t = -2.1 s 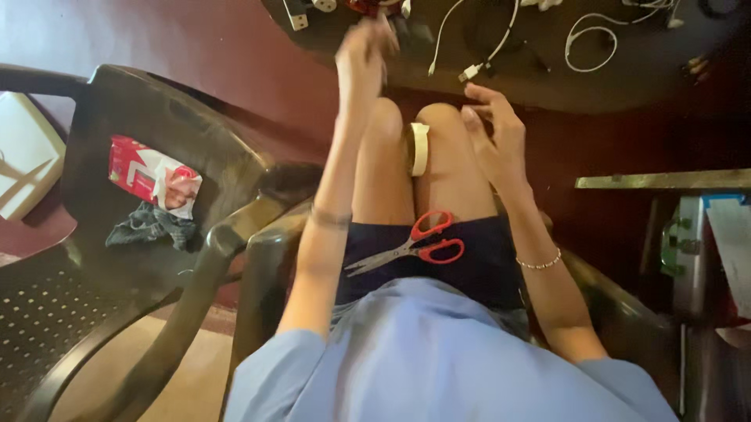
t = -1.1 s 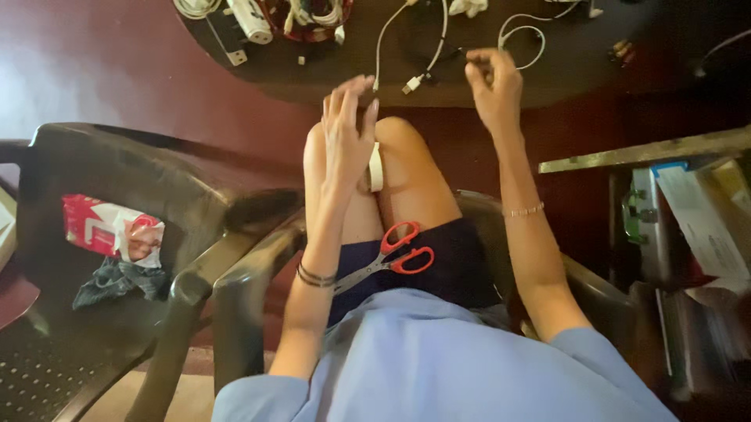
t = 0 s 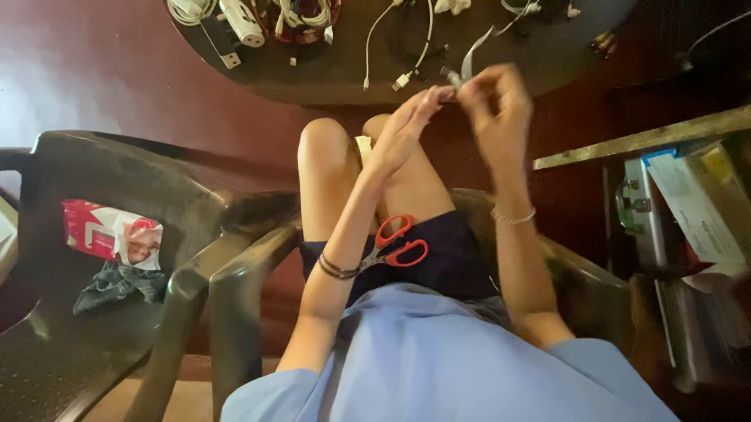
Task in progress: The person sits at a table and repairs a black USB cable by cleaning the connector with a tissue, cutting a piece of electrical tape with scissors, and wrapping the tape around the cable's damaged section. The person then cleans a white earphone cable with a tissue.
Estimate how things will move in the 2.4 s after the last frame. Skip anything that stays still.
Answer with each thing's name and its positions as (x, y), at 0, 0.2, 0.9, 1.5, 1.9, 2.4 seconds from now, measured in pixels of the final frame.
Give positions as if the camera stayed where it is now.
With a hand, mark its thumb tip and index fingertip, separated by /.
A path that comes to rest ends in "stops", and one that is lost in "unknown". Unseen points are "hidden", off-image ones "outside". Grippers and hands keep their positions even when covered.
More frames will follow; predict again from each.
white earphone cable: (472, 59) (458, 60) (429, 66) (508, 47) (474, 47) (456, 46)
thin black cable: hidden hidden (535, 32) (527, 13) (510, 51) (503, 25)
left hand: (430, 96)/(450, 90) (444, 89)/(449, 97) (272, 149)/(279, 161) (453, 78)/(411, 9) (466, 45)/(457, 51) (441, 39)/(448, 51)
right hand: (468, 89)/(474, 86) (453, 104)/(442, 105) (547, 2)/(548, 20) outside (518, 16)/(513, 15) (497, 46)/(491, 2)

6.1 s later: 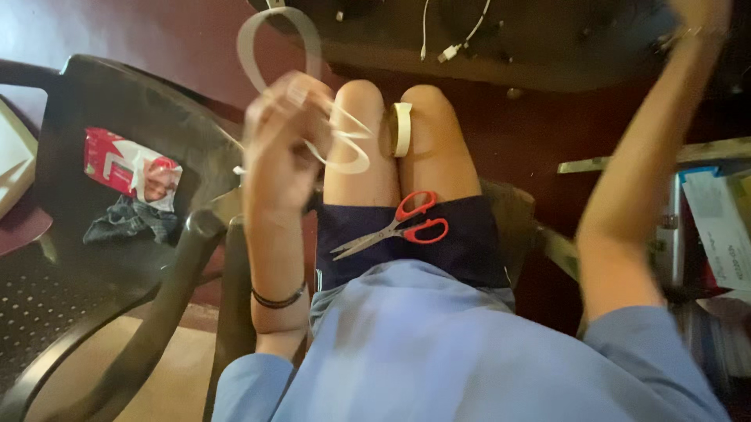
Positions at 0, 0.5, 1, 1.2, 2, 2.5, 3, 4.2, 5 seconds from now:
white earphone cable: (323, 111) (401, 170) (420, 163) (396, 155) (425, 155) (417, 188) (410, 188) (415, 200) (422, 182)
crumpled white tissue: hidden hidden (541, 5) (452, 111) (551, 94) (482, 143) (487, 148) (473, 138) (486, 92)
left hand: (309, 100)/(316, 104) (413, 159)/(407, 150) (425, 140)/(425, 143) (433, 121)/(421, 119) (405, 158)/(419, 151) (422, 172)/(424, 156) (428, 190)/(430, 171) (439, 124)/(435, 139) (450, 127)/(429, 135)

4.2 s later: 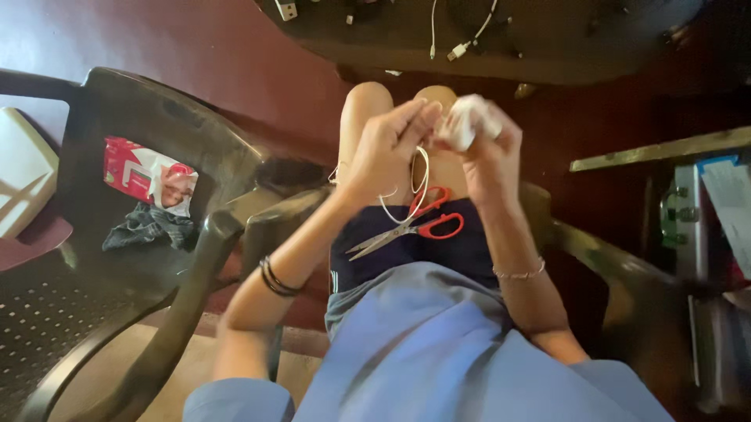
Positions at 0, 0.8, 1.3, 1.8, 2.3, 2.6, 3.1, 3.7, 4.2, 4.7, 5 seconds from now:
white earphone cable: (411, 188) (418, 170) (415, 173) (401, 172) (409, 162) (407, 161) (406, 158) (399, 155) (401, 161) (398, 164) (393, 167)
crumpled white tissue: (467, 122) (480, 77) (444, 120) (468, 98) (437, 116) (437, 121) (454, 102) (415, 122) (415, 125) (417, 131) (410, 120)
left hand: (432, 108)/(429, 124) (443, 111)/(422, 121) (436, 110)/(423, 102) (432, 110)/(433, 95) (438, 118)/(436, 78) (430, 105)/(435, 86) (427, 94)/(428, 79) (407, 84)/(411, 75) (404, 82)/(408, 82) (415, 91)/(414, 81) (403, 71)/(400, 70)
right hand: (469, 111)/(457, 107) (490, 64)/(477, 58) (452, 107)/(438, 104) (488, 89)/(477, 82) (448, 105)/(438, 99) (449, 106)/(443, 104) (461, 98)/(464, 87) (429, 115)/(412, 112) (425, 116)/(410, 121) (421, 116)/(405, 112) (422, 115)/(404, 115)

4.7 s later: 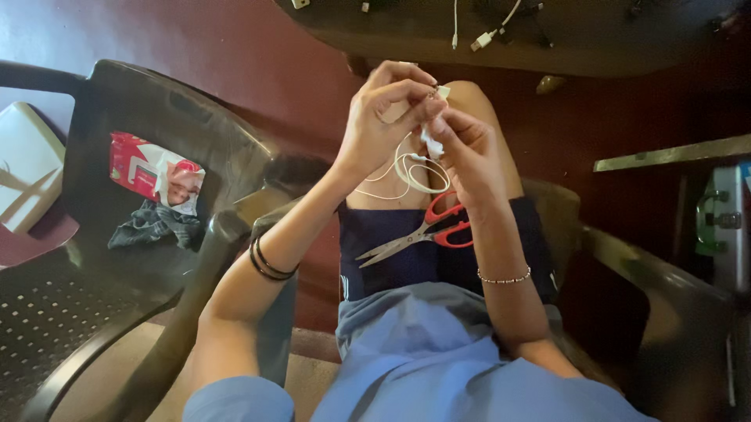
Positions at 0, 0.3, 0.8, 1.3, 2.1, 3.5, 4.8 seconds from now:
white earphone cable: (413, 171) (408, 174) (409, 168) (405, 175) (406, 177) (408, 170) (421, 156)
crumpled white tissue: (433, 138) (426, 127) (434, 137) (439, 132) (437, 144) (455, 132) (446, 147)
left hand: (431, 98)/(431, 89) (420, 78)/(417, 77) (394, 52)/(388, 50) (431, 114)/(427, 102) (439, 116)/(414, 110) (440, 114)/(415, 117) (424, 120)/(450, 103)
right hand: (437, 123)/(421, 119) (439, 122)/(420, 122) (438, 125)/(425, 131) (447, 122)/(434, 131) (438, 137)/(420, 130) (461, 120)/(441, 130) (454, 120)/(435, 127)

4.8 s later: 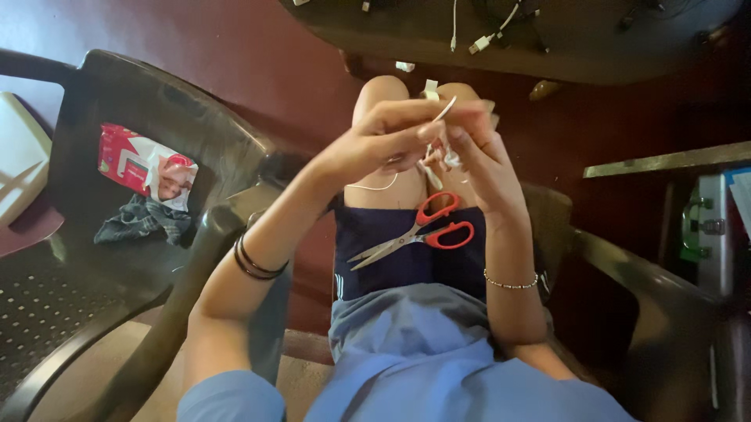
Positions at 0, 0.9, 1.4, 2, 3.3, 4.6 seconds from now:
white earphone cable: (425, 158) (415, 149) (410, 156) (407, 167) (415, 141) (439, 145)
crumpled white tissue: (449, 150) (526, 83) (443, 140) (439, 128) (457, 129) (489, 147)
left hand: (431, 122)/(456, 106) (434, 105)/(407, 103) (419, 79)/(395, 79) (440, 106)/(408, 105) (423, 100)/(409, 113) (436, 108)/(424, 104)
right hand: (458, 123)/(439, 130) (526, 90)/(523, 66) (447, 134)/(436, 138) (447, 127)/(434, 117) (467, 134)/(451, 133) (495, 144)/(480, 149)

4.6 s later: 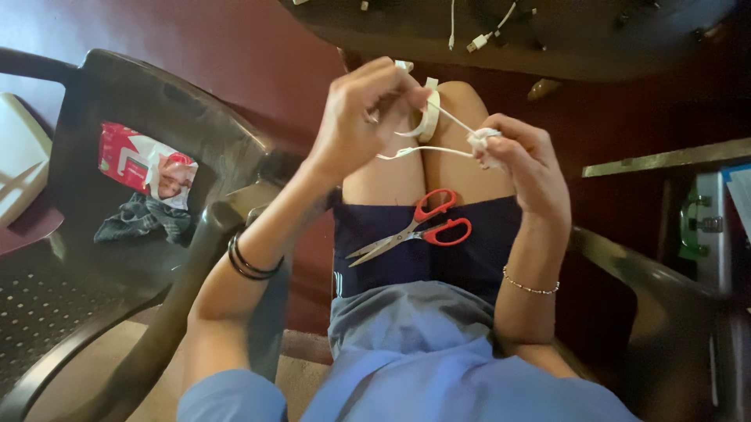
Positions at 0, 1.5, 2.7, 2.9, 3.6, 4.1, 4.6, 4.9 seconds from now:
white earphone cable: (434, 143) (414, 153) (432, 132) (404, 123) (404, 147) (421, 145) (401, 136) (424, 147)
crumpled white tissue: (485, 144) (411, 79) (409, 170) (414, 171) (431, 174) (390, 164) (433, 162) (386, 133)
left hand: (431, 106)/(418, 102) (395, 72)/(388, 71) (417, 155)/(419, 169) (442, 159)/(445, 160) (421, 189)/(414, 156) (394, 186)/(393, 174) (439, 183)/(445, 163) (401, 154)/(404, 136)
right hand: (490, 141)/(475, 146) (471, 103)/(453, 108) (497, 119)/(495, 116) (475, 162)/(482, 140) (471, 174)/(454, 188) (460, 172)/(446, 185) (448, 183)/(441, 168) (455, 184)/(453, 194)

